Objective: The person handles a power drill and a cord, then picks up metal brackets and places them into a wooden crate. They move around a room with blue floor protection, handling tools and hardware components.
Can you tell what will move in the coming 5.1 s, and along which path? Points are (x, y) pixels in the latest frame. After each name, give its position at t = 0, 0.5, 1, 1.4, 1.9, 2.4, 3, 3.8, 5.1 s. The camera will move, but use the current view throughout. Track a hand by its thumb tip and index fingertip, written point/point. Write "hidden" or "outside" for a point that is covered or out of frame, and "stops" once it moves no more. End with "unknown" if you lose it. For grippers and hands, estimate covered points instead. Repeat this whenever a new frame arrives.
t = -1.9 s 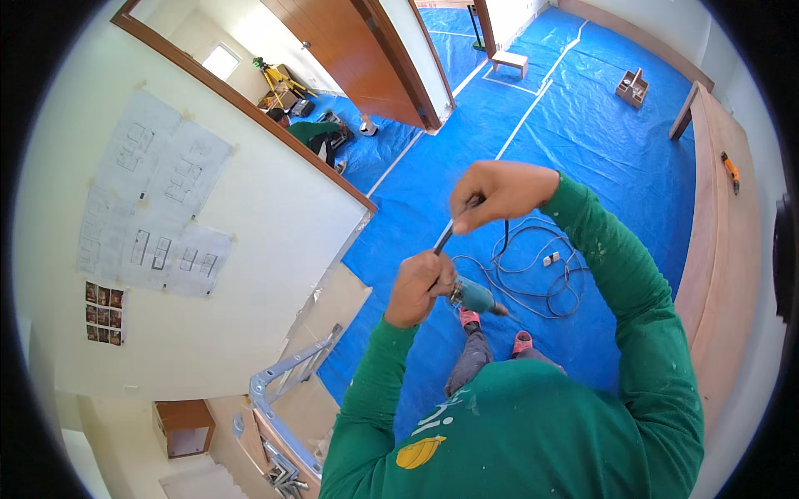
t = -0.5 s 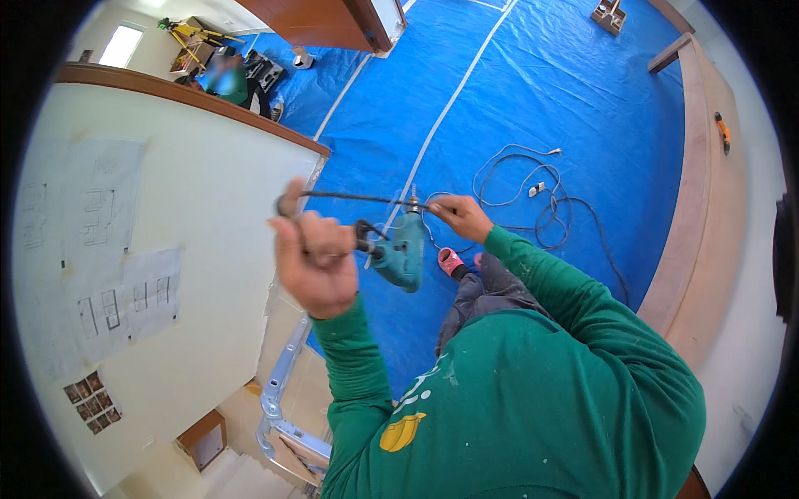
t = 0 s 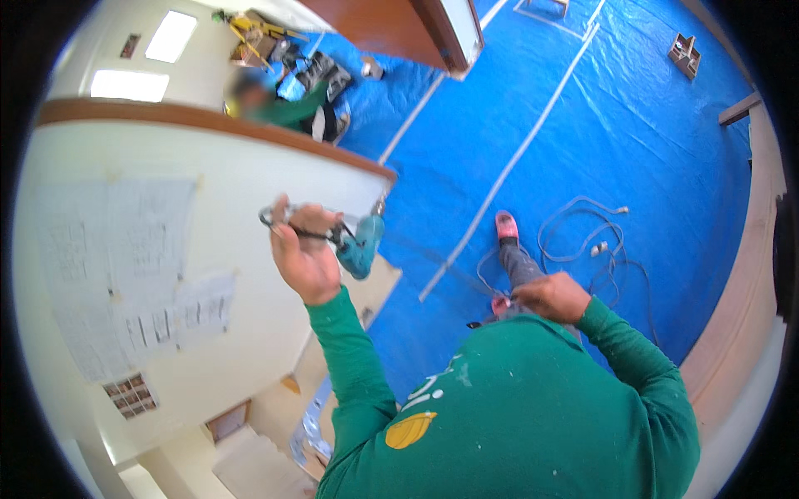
teal power drill: (361, 246) (411, 132) (359, 93) (332, 76) (349, 42) (415, 62) (407, 41) outside (396, 45)
black power cord: (418, 252) (361, 122) (401, 64) (365, 57) (344, 79) (399, 85) (450, 89) (494, 65) (475, 83)
thin metal drill bit: hidden hidden hidden hidden (381, 43) (470, 58) (438, 16) outside (389, 8)
left hand: (273, 229)/(283, 196) (371, 101)/(397, 103) (397, 66)/(416, 69) (355, 59)/(371, 68) (324, 39)/(339, 48) (379, 80)/(377, 103) (349, 64)/(376, 77) outside (380, 34)/(407, 37)
right hand: (526, 306)/(521, 299) (353, 68)/(344, 67) (411, 35)/(417, 41) (372, 38)/(380, 43) (409, 99)/(399, 123) (426, 73)/(425, 80) (417, 40)/(408, 41) (489, 75)/(488, 83) (458, 100)/(466, 107)

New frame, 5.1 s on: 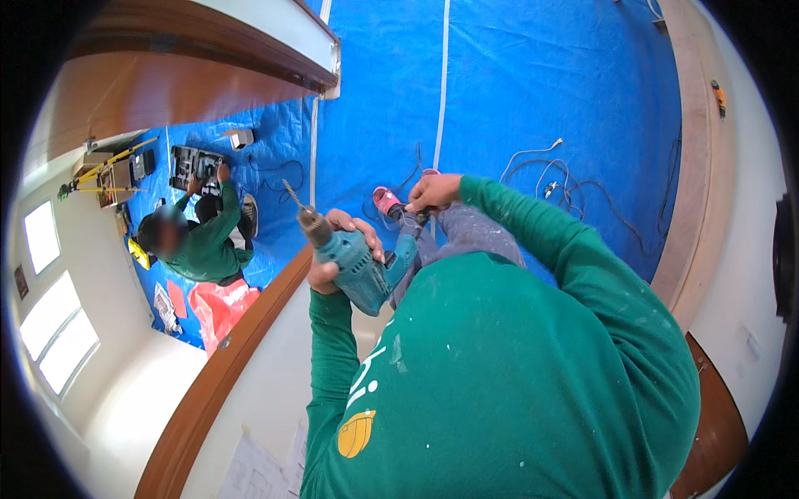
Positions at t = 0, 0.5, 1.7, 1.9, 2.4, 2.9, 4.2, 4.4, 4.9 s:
teal power drill: (358, 266) (344, 255) (351, 248) (353, 245) (357, 223) (355, 201) (344, 224) (352, 221) (365, 217)
black power cord: (413, 175) (394, 226) (358, 264) (339, 250) (431, 256) (457, 223) (315, 225) (320, 215) (321, 213)
metal chuck key: hidden (395, 227) (352, 228) hidden hidden hidden (352, 187) (363, 192) (379, 183)
thin metal drill bit: (292, 193) (321, 185) hidden hidden (388, 164) (336, 100) (328, 169) (344, 170) (355, 168)
left hand: (333, 269)/(349, 226) (314, 237)/(341, 212) (346, 265)/(342, 236) (312, 250)/(337, 224) (445, 287)/(433, 261) (309, 196)/(294, 170) (364, 220)/(325, 210) (369, 221)/(331, 210) (378, 217)/(339, 205)
right hand: (408, 210)/(421, 213) (407, 239)/(415, 244) (354, 255)/(362, 248) (368, 253)/(370, 241) (393, 187)/(386, 193) (344, 150)/(332, 158) (348, 184)/(352, 187) (360, 183)/(362, 188) (363, 163)/(363, 185)

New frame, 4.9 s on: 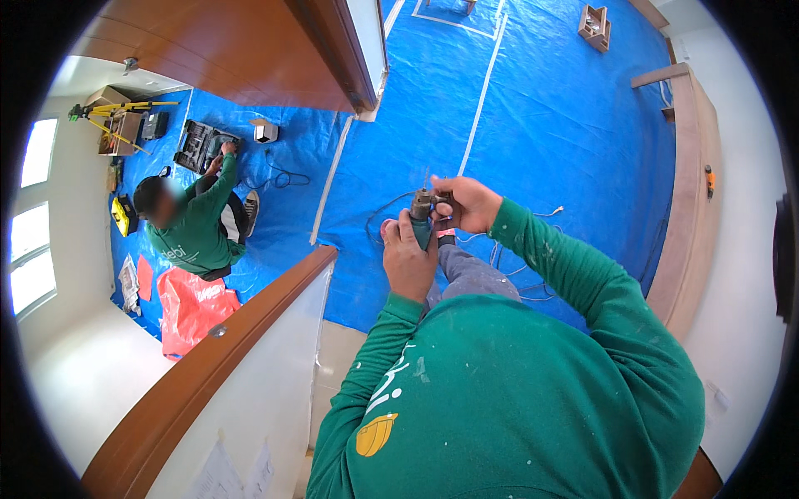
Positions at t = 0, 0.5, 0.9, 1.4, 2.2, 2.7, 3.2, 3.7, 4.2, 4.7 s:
teal power drill: (422, 227) (427, 228) (432, 230) (401, 253) (398, 248) (399, 252) (395, 256) (395, 252) (389, 260) (388, 266)
black power cord: (378, 212) (373, 209) (374, 205) (362, 209) (357, 208) (354, 212) (350, 218) (350, 222) (387, 199) (415, 185)
metal chuck key: (443, 200) (441, 189) (440, 182) (415, 203) (409, 205) (415, 216) (411, 217) (409, 225) (404, 226) (403, 241)
thin metal drill bit: (426, 178) (427, 186) (420, 189) (397, 186) (399, 195) (398, 195) (388, 198) (385, 196) (369, 203) (374, 222)
left hand: (433, 231)/(401, 209) (440, 236)/(410, 214) (447, 236)/(420, 221) (419, 247)/(395, 209) (418, 257)/(396, 206) (421, 261)/(396, 213) (418, 259)/(390, 211) (418, 255)/(386, 212) (409, 257)/(373, 224) (413, 274)/(384, 232)
right hand: (433, 177)/(428, 197) (443, 173)/(431, 200) (432, 173)/(436, 195) (416, 211)/(413, 203) (402, 196)/(396, 193) (415, 210)/(413, 214) (408, 220)/(418, 223) (397, 194)/(397, 220) (404, 217)/(402, 223) (402, 232)/(395, 239)

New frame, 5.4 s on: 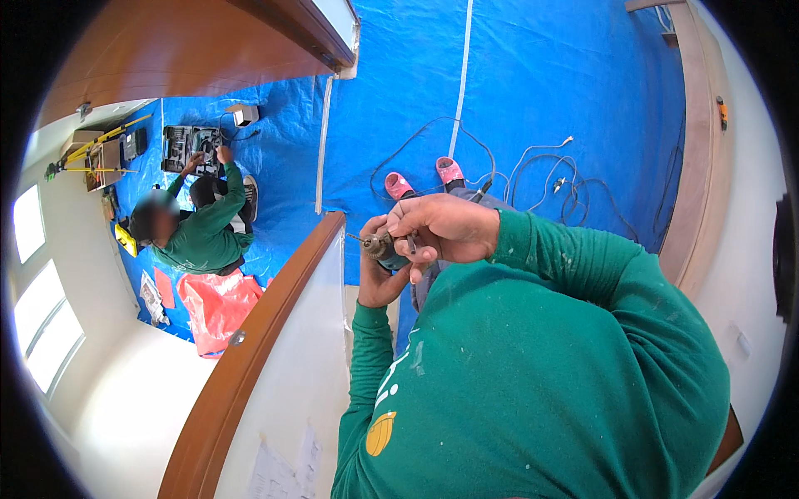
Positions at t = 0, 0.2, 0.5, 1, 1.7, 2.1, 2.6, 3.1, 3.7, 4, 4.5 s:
teal power drill: (388, 253) (392, 252) (404, 247) (427, 238) (429, 243) (430, 234) (435, 236) (423, 240) (448, 256) (443, 256) (438, 262)
black power cord: (431, 122) (434, 120) (431, 124) (420, 131) (407, 144) (409, 145) (407, 145) (408, 143) (401, 148) stops
metal chuck key: (408, 240) (413, 238) (423, 222) (425, 201) (438, 197) (437, 195) (437, 193) (436, 191) (439, 221) (438, 227) (473, 212)
thin metal drill bit: (356, 237) (363, 232) (388, 218) (429, 211) (428, 196) (427, 174) (433, 182) (396, 184) (418, 219) (411, 219) (400, 223)
left hand: (422, 266)/(386, 219) (425, 264)/(392, 216) (431, 258)/(405, 209) (447, 251)/(412, 198) (446, 247)/(423, 200) (448, 234)/(420, 198) (453, 236)/(421, 202) (427, 221)/(409, 205) (433, 233)/(427, 227) (426, 235)/(428, 228) (420, 235)/(420, 230)
right hand: (396, 229)/(392, 236) (401, 227)/(397, 235) (415, 228)/(413, 229) (432, 210)/(417, 198) (438, 193)/(438, 195) (430, 186)/(427, 188) (433, 181)/(426, 184) (435, 181)/(432, 181) (432, 218)/(431, 217) (433, 216)/(435, 216) (464, 202)/(464, 205)

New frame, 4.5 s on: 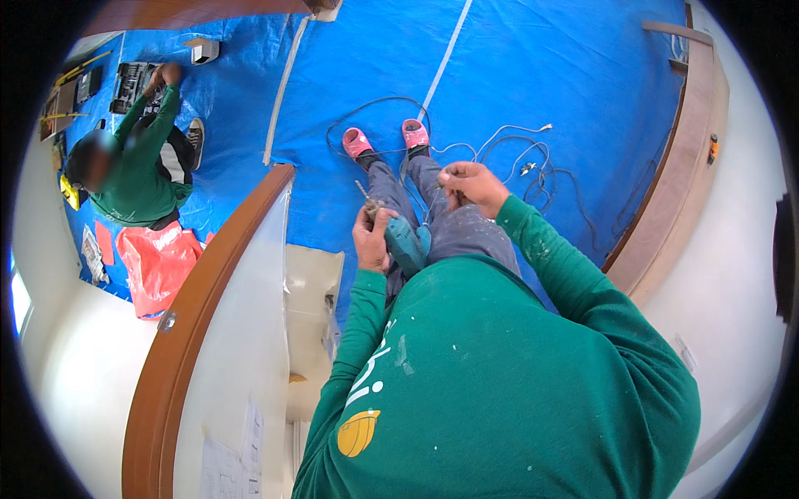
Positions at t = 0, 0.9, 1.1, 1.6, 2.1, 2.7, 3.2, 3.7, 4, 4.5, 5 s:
teal power drill: (401, 241) (409, 227) (419, 232) (426, 234) (430, 233) (433, 231) (435, 231) (430, 236) stops
black power cord: (378, 100) (378, 98) (380, 94) (388, 91) (391, 89) (392, 86) (385, 87) (383, 89) (382, 90) (378, 92) (374, 93)
metal chuck key: (449, 190) (426, 167) (424, 174) (429, 188) (431, 188) (428, 194) (437, 196) (428, 200) (418, 200) (431, 205) (429, 207)
thin metal drill bit: (361, 190) (381, 153) (391, 166) (402, 179) (405, 180) (406, 186) (418, 189) (406, 192) (397, 192) (409, 198) (410, 196)
left hand: (383, 208)/(383, 201) (400, 182)/(401, 181) (413, 188)/(410, 186) (413, 203)/(413, 194) (427, 201)/(422, 192) (427, 202)/(423, 197) (436, 202)/(425, 198) (425, 207)/(420, 205) (413, 206)/(412, 206) (426, 212)/(420, 208) (424, 210)/(420, 208)
right hand: (441, 176)/(439, 179) (431, 173)/(435, 164) (425, 179)/(426, 169) (433, 188)/(436, 181) (435, 185)/(438, 177) (423, 183)/(429, 187) (431, 182)/(435, 192) (431, 205)/(431, 195) (422, 207)/(422, 194) (433, 197)/(435, 216) (432, 206)/(434, 201)

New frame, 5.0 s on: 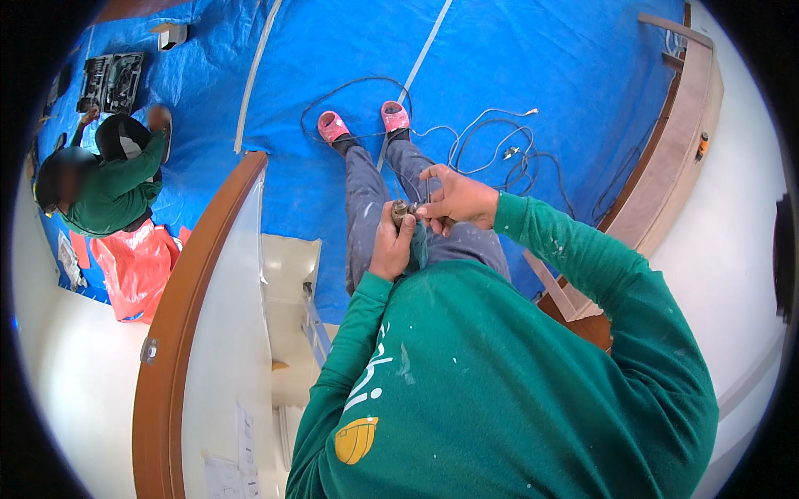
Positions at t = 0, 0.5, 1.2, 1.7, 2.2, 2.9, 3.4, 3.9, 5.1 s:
teal power drill: (417, 242) (412, 239) (414, 238) (409, 227) (411, 207) (426, 154) (412, 133) (374, 112) (381, 107)
black power cord: (358, 80) (359, 75) (365, 75) (367, 75) (376, 71) (342, 89) (278, 83) (261, 95) (279, 87)
metal chuck key: (418, 208) (410, 203) (418, 198) (411, 176) hidden hidden hidden hidden hidden
thin metal drill bit: (397, 196) (392, 194) (396, 194) (379, 168) (363, 147) (151, 145) (109, 140) (91, 143) (83, 148)
left hand: (413, 212)/(408, 208) (406, 209)/(404, 205) (409, 207)/(403, 201) (397, 186)/(392, 184) (380, 163)/(370, 156) (148, 135)/(157, 131) (116, 121)/(118, 120) (95, 140)/(99, 138) (89, 147)/(92, 145)
right hand: (421, 208)/(423, 201) (430, 206)/(421, 205) (423, 205)/(422, 195) (405, 179)/(402, 180) (389, 163)/(375, 162) (416, 112)/(405, 127) (407, 82)/(399, 97) (361, 78)/(354, 92) (375, 80)/(357, 100)

